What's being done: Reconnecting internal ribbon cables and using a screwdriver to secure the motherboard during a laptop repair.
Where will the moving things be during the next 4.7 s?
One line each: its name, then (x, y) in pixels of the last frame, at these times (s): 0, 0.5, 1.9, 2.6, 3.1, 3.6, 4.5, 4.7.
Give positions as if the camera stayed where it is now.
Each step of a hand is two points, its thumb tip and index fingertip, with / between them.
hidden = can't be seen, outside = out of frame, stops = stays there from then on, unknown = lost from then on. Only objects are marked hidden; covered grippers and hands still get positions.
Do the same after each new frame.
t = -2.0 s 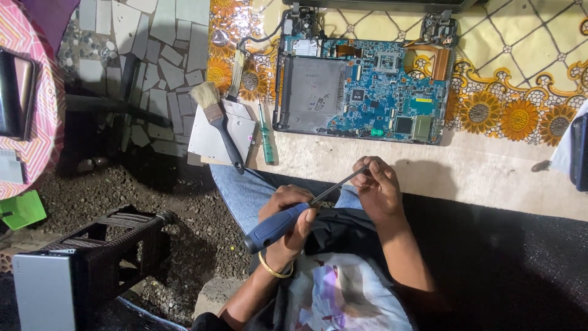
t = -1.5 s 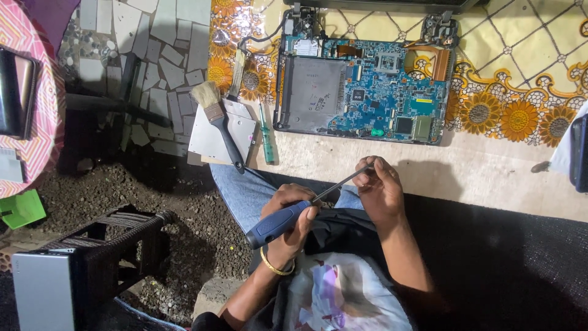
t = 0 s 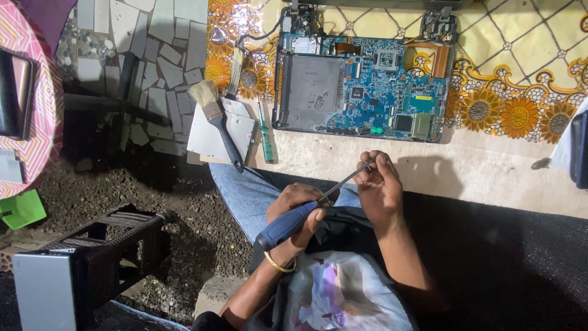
blue-handled screwdriver: (314, 204) (315, 203) (310, 199) (297, 189) (299, 144) (322, 108) (325, 112) (327, 111)
left hand: (322, 209)/(319, 199) (324, 208)/(320, 199) (316, 203)/(314, 195) (291, 191)/(295, 182) (288, 143)/(293, 138) (312, 106)/(317, 105) (321, 108)/(325, 110) (321, 105)/(326, 108)
right hand: (380, 158)/(373, 155) (379, 159)/(373, 156) (377, 159)/(371, 156) (414, 148)/(402, 148) (410, 90)/(417, 81) (405, 86)/(416, 78) (399, 95)/(413, 83) (400, 91)/(414, 81)

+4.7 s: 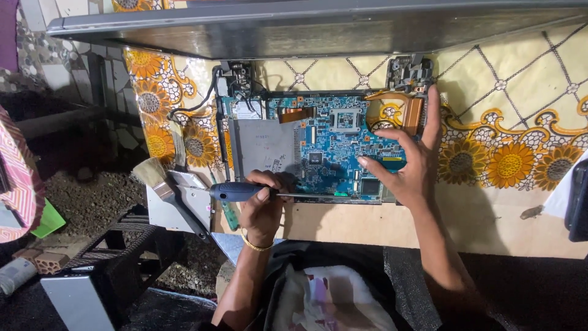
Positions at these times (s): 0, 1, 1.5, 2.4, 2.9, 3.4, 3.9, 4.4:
blue-handled screwdriver: (275, 194) (277, 192) (276, 192) (244, 242) (250, 244) (244, 246) (231, 246) (226, 241)
left hand: (267, 191)/(274, 187) (268, 191)/(276, 186) (267, 190)/(275, 186) (243, 239)/(244, 235) (248, 248)/(255, 240) (241, 249)/(247, 241) (229, 251)/(238, 241) (227, 241)/(235, 233)
right hand: (359, 156)/(376, 137) (359, 156)/(374, 138) (360, 157)/(371, 138) (361, 153)/(371, 132) (367, 147)/(375, 136) (369, 146)/(375, 136) (302, 139)/(308, 91) (307, 140)/(320, 93)

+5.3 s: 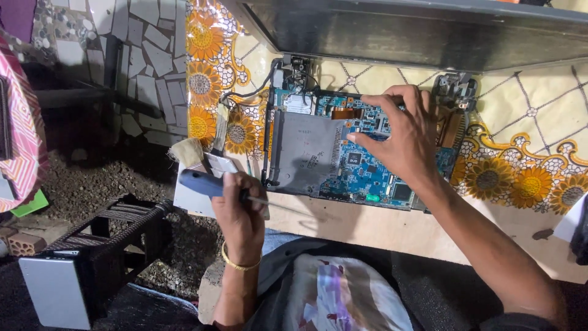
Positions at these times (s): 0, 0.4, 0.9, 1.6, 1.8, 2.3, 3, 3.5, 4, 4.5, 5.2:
blue-handled screwdriver: (246, 197) (261, 208) (262, 171) (323, 96) (325, 93) (361, 100) (383, 102) (390, 104) (387, 98) (378, 102) (376, 109)
left hand: (231, 172)/(245, 187) (259, 176)/(273, 181) (273, 159)/(264, 147) (351, 90)/(345, 91) (350, 90)/(345, 90) (377, 105)/(361, 82) (387, 112)/(380, 83) (393, 130)/(388, 84) (390, 115)/(391, 72) (384, 119)/(388, 63) (380, 128)/(378, 59)
right hand: (357, 136)/(366, 105) (361, 139)/(370, 108) (353, 137)/(365, 103) (354, 134)/(366, 105) (355, 134)/(366, 105) (356, 134)/(373, 110) (353, 91)/(394, 79) (370, 88)/(408, 76) (382, 102)/(418, 70) (387, 96)/(404, 72) (369, 95)/(383, 78)

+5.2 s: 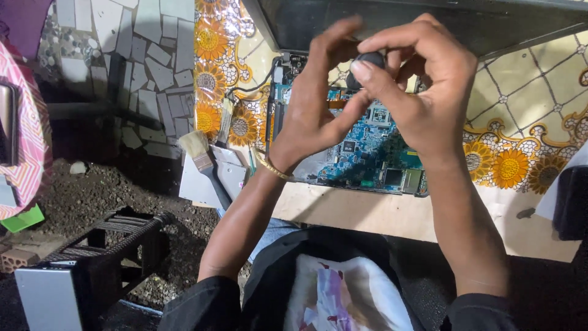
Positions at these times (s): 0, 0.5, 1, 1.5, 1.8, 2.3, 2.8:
blue-handled screwdriver: (363, 74) (363, 78) (357, 74) (220, 170) (315, 197) stops
left hand: (367, 89)/(363, 32) (374, 80)/(366, 57) (361, 95)/(364, 50) (257, 164)/(250, 141) (324, 198)/(317, 171) stops
right hand: (357, 63)/(368, 50) (356, 67)/(370, 57) (351, 56)/(379, 60) (397, 124)/(403, 116) (401, 122)/(401, 116) (457, 176)/(464, 173) (455, 174)/(455, 172)

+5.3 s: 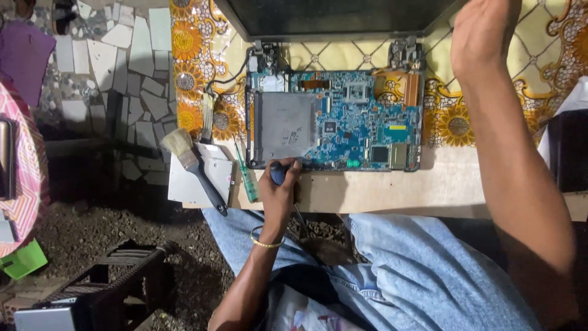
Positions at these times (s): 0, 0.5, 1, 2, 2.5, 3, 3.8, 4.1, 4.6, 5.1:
blue-handled screwdriver: (286, 190) (288, 188) (285, 192) (417, 142) (470, 103) (454, 85) (447, 87) (447, 87) (439, 85) (439, 85)
black display cable with taped ribbon end: (208, 108) (208, 108) (208, 108) (204, 84) (222, 95) (247, 122) (259, 131) (258, 130) (269, 126) (269, 121)
left hand: (296, 164)/(295, 166) (302, 171)/(299, 168) (304, 175)/(299, 162) (212, 85)/(198, 63) (231, 103)/(220, 63) (273, 163)/(273, 146) (288, 155)/(285, 152) (289, 150)/(279, 160) (304, 157)/(303, 147) (305, 143)/(301, 125)

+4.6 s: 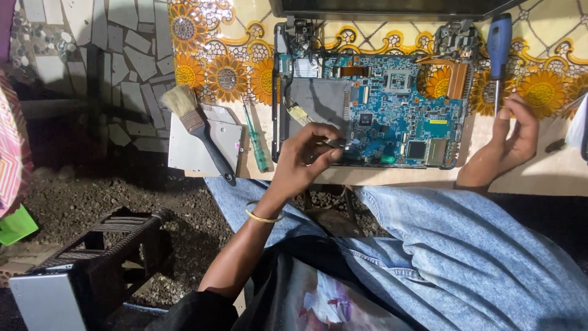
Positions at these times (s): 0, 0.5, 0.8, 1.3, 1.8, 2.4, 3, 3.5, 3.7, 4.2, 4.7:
black display cable with taped ribbon end: (299, 114) (300, 109) (300, 108) (299, 111) (296, 106) (298, 102) (305, 94) (306, 95) (306, 97) (304, 97) (306, 103)
left hand: (339, 153)/(336, 141) (341, 138)/(338, 117) (347, 130)/(345, 107) (348, 126)/(352, 118) (344, 119)/(348, 115) (347, 119)/(354, 117) (346, 121)/(353, 117) (347, 122)/(351, 119) stops
right hand: (504, 110)/(508, 103) (409, 119)/(400, 107) (369, 127)/(367, 114) (368, 124)/(365, 115) (364, 120)/(362, 109) (363, 118)/(358, 114) (364, 118)/(360, 116) (364, 118)/(359, 115) (366, 117)/(360, 114) (366, 117)/(360, 115) (370, 117)/(366, 118)

